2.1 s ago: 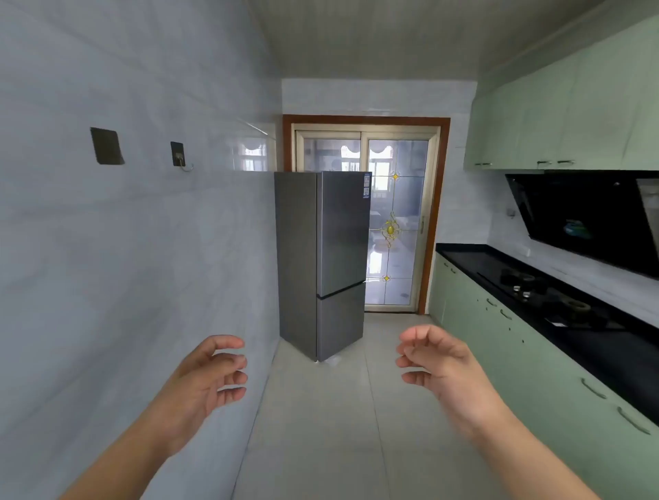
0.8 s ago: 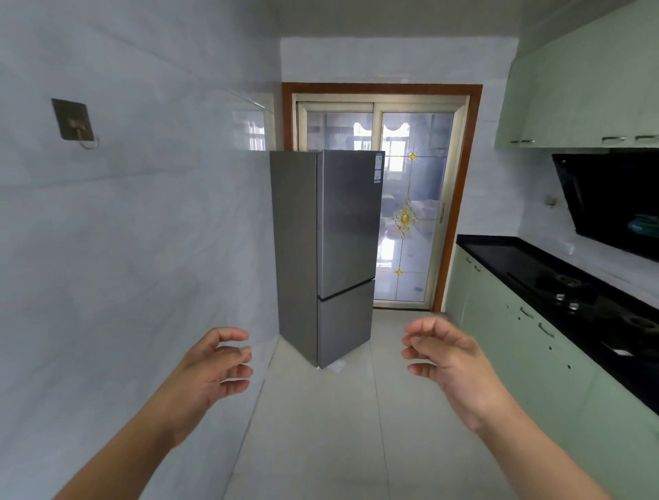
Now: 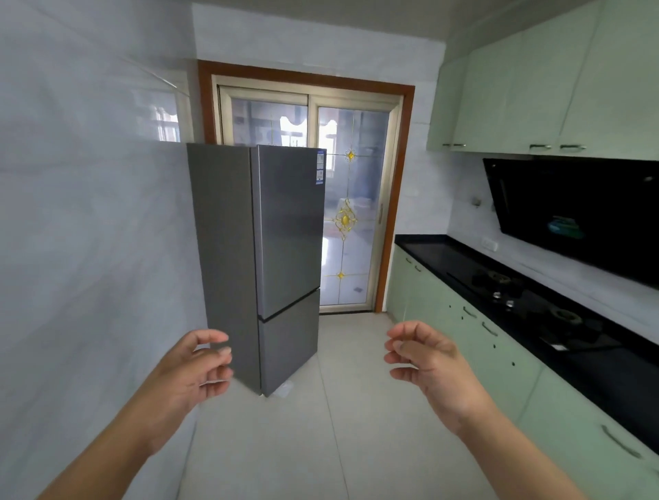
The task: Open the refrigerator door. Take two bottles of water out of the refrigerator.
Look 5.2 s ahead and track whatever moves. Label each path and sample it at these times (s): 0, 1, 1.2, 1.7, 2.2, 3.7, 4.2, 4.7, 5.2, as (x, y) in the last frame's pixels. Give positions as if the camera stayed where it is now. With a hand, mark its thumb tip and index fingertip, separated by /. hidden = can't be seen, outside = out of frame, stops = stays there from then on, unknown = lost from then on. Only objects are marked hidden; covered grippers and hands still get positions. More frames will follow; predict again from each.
gray upper refrigerator door: (290, 227) (290, 227) (290, 227) (290, 227) (290, 227) (290, 213) (293, 214) (322, 216) (334, 219)
left hand: (227, 356)/(232, 340) (235, 271)/(233, 267) (229, 257)/(231, 253) (237, 235)/(234, 234) (232, 223)/(230, 223) (229, 193)/(227, 193) (230, 192)/(228, 192) (260, 193)/(261, 193) (285, 198)/(288, 197)
right hand: (396, 348)/(388, 338) (332, 254)/(326, 252) (314, 244)/(312, 243) (302, 229)/(299, 227) (284, 211)/(281, 211) (258, 158)/(257, 154) (263, 161)/(264, 156) (315, 162)/(323, 152) (356, 166)/(367, 154)

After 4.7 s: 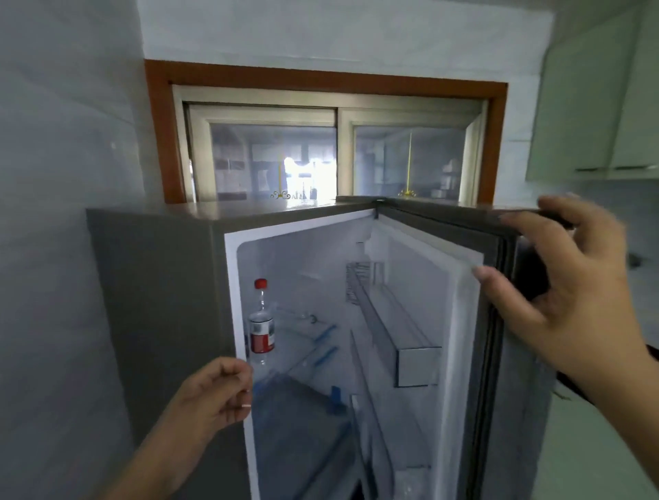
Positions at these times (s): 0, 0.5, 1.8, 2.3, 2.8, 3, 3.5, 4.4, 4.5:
gray upper refrigerator door: (432, 381) (460, 379) (391, 276) stops
water bottle with white cap and green label: hidden (228, 334) (228, 334) (228, 334) (228, 334) (228, 334) (226, 334) (239, 339) (242, 342)
left hand: (252, 377)/(256, 378) (336, 364)/(344, 362) (390, 310)/(395, 309) (295, 305)/(289, 303) (259, 287)/(236, 282) (249, 286)/(211, 286) (252, 309)/(228, 306) (262, 318)/(248, 308) (263, 318)/(250, 309)
right hand: (480, 271)/(505, 223) (609, 262)/(658, 215) (524, 244)/(549, 214) (320, 286)/(320, 282) (294, 283)/(291, 283) (297, 288)/(295, 289) (263, 300)/(262, 283) (265, 321)/(266, 299) (268, 322)/(269, 299)

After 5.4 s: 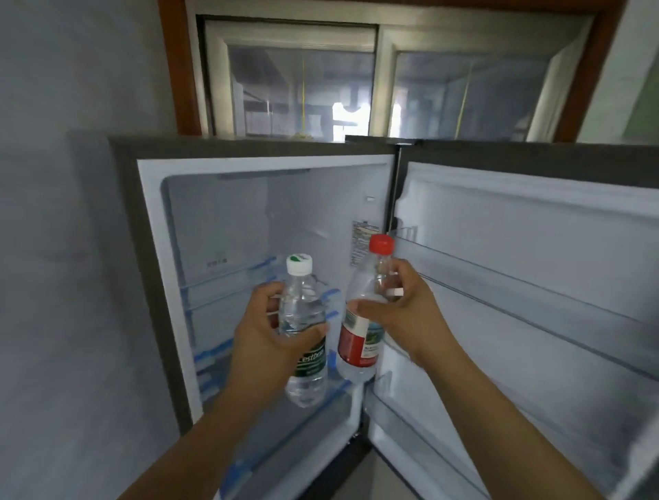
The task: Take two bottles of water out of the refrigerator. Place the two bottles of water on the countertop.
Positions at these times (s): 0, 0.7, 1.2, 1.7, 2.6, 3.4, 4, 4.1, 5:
water bottle with white cap and green label: (304, 332) outside hidden hidden hidden hidden hidden hidden hidden
water bottle with red cap and red label: (368, 311) outside hidden hidden hidden hidden hidden hidden hidden
left hand: (326, 331)/(292, 291) outside unknown
right hand: (351, 306)/(372, 270) outside unknown

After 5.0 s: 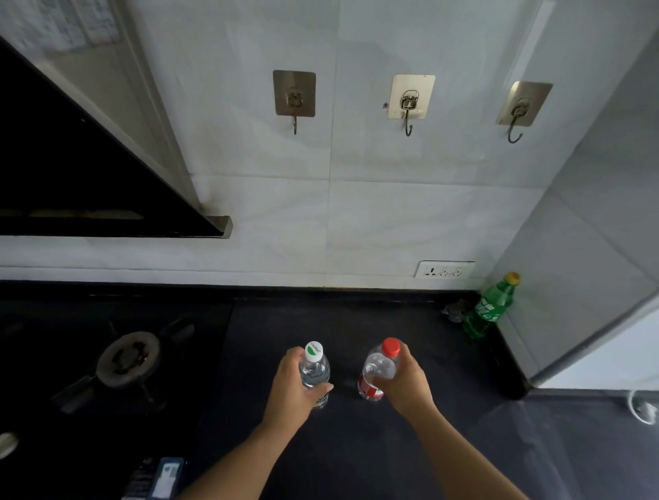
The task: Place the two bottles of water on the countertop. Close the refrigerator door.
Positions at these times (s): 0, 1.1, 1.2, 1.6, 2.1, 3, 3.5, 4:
left hand: (333, 390)/(311, 355) (333, 455)/(299, 423) (318, 484)/(284, 456) outside unknown
right hand: (371, 376)/(382, 350) (406, 422)/(417, 384) (383, 436)/(392, 393) outside unknown

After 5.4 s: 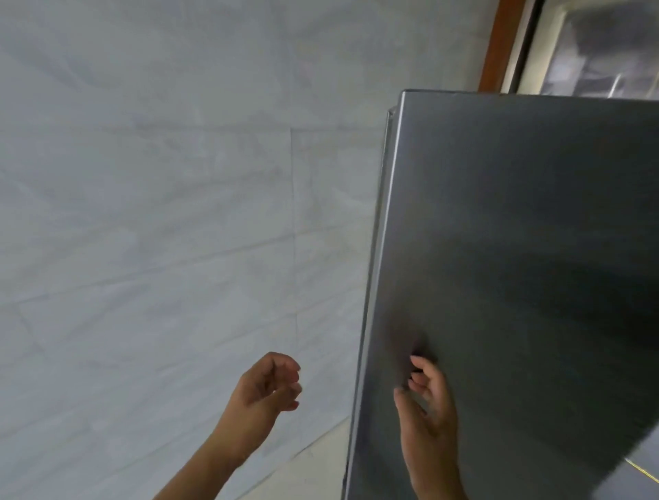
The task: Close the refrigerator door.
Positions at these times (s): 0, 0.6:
gray upper refrigerator door: (515, 304) (492, 292)
left hand: (295, 390)/(297, 378) (305, 344)/(309, 338)
right hand: (396, 386)/(406, 358) (397, 347)/(405, 321)

